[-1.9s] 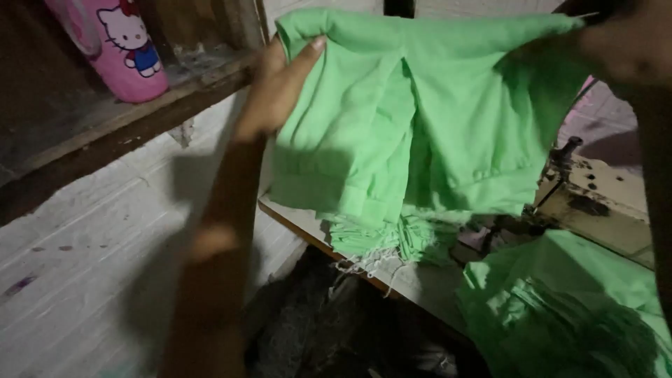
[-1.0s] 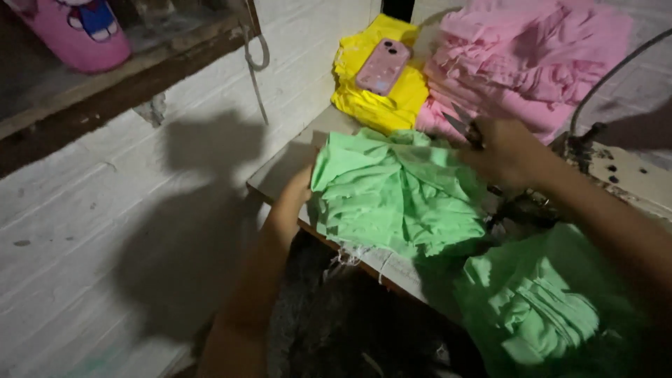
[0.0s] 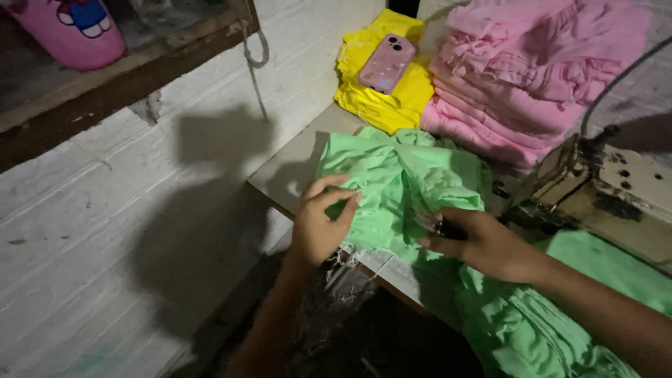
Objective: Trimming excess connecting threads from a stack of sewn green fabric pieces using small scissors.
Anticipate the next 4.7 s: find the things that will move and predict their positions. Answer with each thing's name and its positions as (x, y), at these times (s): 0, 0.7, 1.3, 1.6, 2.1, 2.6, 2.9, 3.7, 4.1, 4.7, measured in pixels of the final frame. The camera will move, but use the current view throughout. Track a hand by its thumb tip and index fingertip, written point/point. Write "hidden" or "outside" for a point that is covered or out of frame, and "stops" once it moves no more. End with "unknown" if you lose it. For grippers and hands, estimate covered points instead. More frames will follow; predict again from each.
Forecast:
small black scissors: (445, 227) (394, 236) (404, 217) (406, 222) (401, 237) (398, 250) (402, 240) (399, 248) (416, 255) (414, 249)
left hand: (359, 197)/(357, 194) (360, 230)/(357, 232) (343, 216)/(346, 209) (341, 217)/(337, 216) (343, 209)/(340, 211) (360, 246)/(357, 249) (365, 229)/(351, 223) (363, 242)/(355, 247) (370, 237)/(362, 239) (372, 240)/(362, 236)
right hand: (418, 233)/(430, 237) (372, 220)/(386, 248) (392, 192)/(395, 230) (393, 198)/(396, 235) (385, 214)/(392, 250) (372, 228)/(394, 259) (388, 218)/(395, 252) (375, 227)/(389, 256) (390, 232)/(404, 262) (396, 232)/(410, 260)

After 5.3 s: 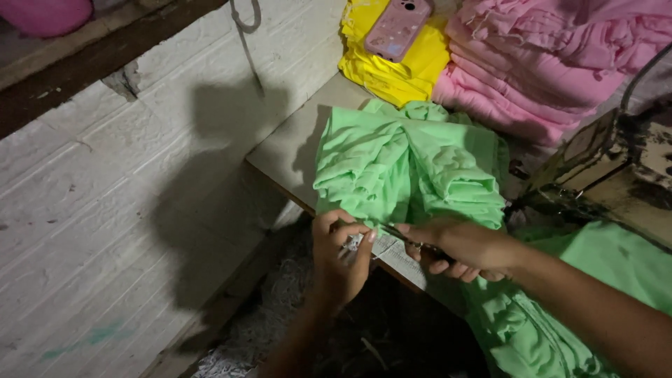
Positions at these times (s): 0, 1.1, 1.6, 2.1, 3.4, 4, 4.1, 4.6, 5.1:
small black scissors: (418, 245) (443, 220) (430, 245) (407, 237) (457, 224) (416, 249) (410, 246) (412, 239) (420, 241)
left hand: (373, 231)/(365, 233) (320, 174)/(310, 172) (360, 214)/(354, 215) (367, 228)/(364, 233) (377, 251)/(357, 251) (369, 247)/(376, 266) (372, 251)/(375, 262) (386, 238)/(380, 228) (388, 246)/(365, 242)
right hand: (399, 226)/(416, 259) (416, 179)/(428, 221) (399, 218)/(410, 221) (387, 215)/(405, 250) (432, 205)/(461, 238) (406, 235)/(440, 264) (407, 239)/(438, 262) (419, 231)/(450, 260) (418, 231)/(449, 258)

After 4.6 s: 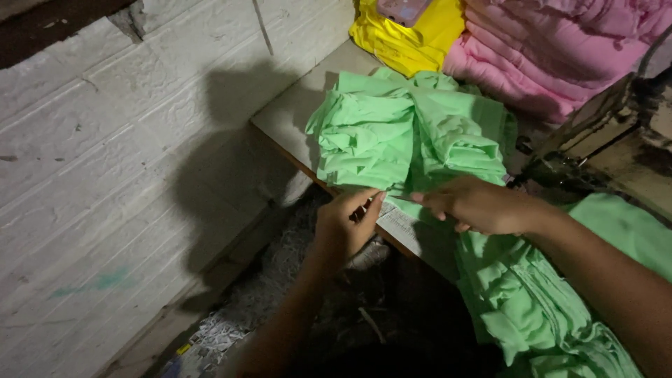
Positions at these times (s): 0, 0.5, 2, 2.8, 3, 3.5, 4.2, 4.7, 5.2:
small black scissors: (412, 200) (419, 202) (399, 208) (420, 198) (420, 192) (422, 203) (409, 202) (575, 154) (514, 170)
left hand: (386, 198)/(381, 189) (387, 207)/(365, 204) (381, 215)/(370, 216) (373, 197)/(363, 184) (359, 175)/(359, 166) (374, 194)/(367, 192) (378, 204)/(372, 205) (458, 180)/(430, 152) (428, 169)/(414, 174)
right hand: (419, 192)/(448, 223) (418, 192)/(447, 220) (398, 203)/(427, 225) (402, 182)/(430, 214) (408, 177)/(432, 210) (403, 189)/(435, 218) (403, 195)/(428, 217) (537, 168)/(555, 160) (494, 177)/(504, 183)

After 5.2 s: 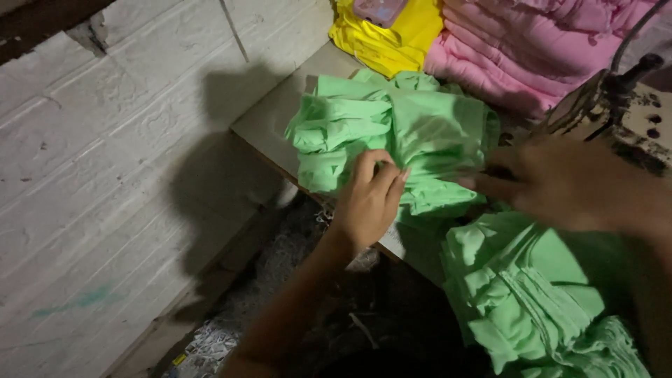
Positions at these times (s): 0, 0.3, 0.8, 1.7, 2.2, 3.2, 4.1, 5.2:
small black scissors: (491, 173) (443, 185) (428, 192) (462, 184) (435, 194) (434, 212) (462, 200) (452, 207)
left hand: (406, 175)/(394, 180) (385, 177)/(386, 185) (383, 176)/(383, 191) (404, 184)/(398, 183) (394, 195)/(392, 195) (395, 218)/(395, 222) (437, 216)/(434, 225) (405, 239)/(401, 245)
right hand: (471, 182)/(483, 187) (431, 171)/(454, 204) (407, 179)/(432, 206) (447, 167)/(481, 202) (415, 183)/(451, 204) (413, 202)/(456, 224) (444, 189)/(482, 215) (427, 191)/(461, 217)

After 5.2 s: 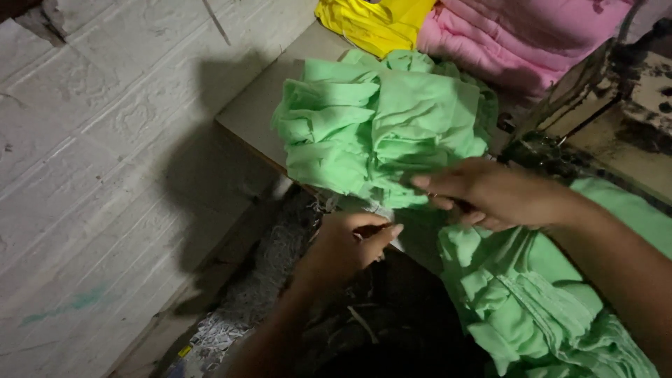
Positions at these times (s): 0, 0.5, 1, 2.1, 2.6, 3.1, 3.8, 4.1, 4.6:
stack of sewn green fabric pieces: (376, 130) (375, 128) (377, 130) (381, 137) (395, 125) (351, 62) (419, 87) (463, 59) outside
small black scissors: (446, 197) (441, 191) (418, 204) (464, 125) (609, 85) outside outside hidden hidden
left hand: (399, 233)/(395, 239) (416, 205)/(416, 215) (390, 210)/(396, 229) (379, 65)/(395, 31) (405, 60)/(398, 61) outside (293, 94)/(321, 71) (268, 91)/(275, 53) outside
right hand: (420, 182)/(456, 209) (429, 183)/(466, 211) (418, 200)/(465, 226) (465, 103)/(467, 153) (623, 54)/(594, 96) outside outside outside outside

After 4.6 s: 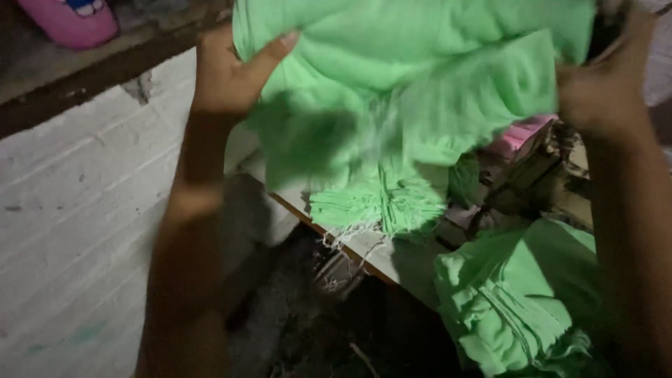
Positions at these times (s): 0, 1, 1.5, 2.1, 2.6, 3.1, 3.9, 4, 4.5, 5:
stack of sewn green fabric pieces: (404, 79) (374, 183) (375, 182) (368, 185) stops
small black scissors: hidden (451, 178) (437, 191) (425, 232) (422, 233) (415, 231) (414, 233) (412, 231) (408, 229) (405, 227)
left hand: (294, 46)/(284, 53) (353, 191)/(349, 200) (387, 217)/(386, 217) (379, 236)/(374, 247) (379, 238)/(375, 247) (377, 241)/(369, 255) (375, 244)/(366, 258) stops
right hand: (506, 56)/(551, 32) (436, 159)/(426, 157) (429, 189)/(450, 217) (411, 216)/(437, 248) (407, 220)/(432, 247) (401, 218)/(428, 242) (399, 217)/(424, 244) (397, 216)/(422, 243) (393, 215)/(418, 240) (388, 213)/(413, 239)

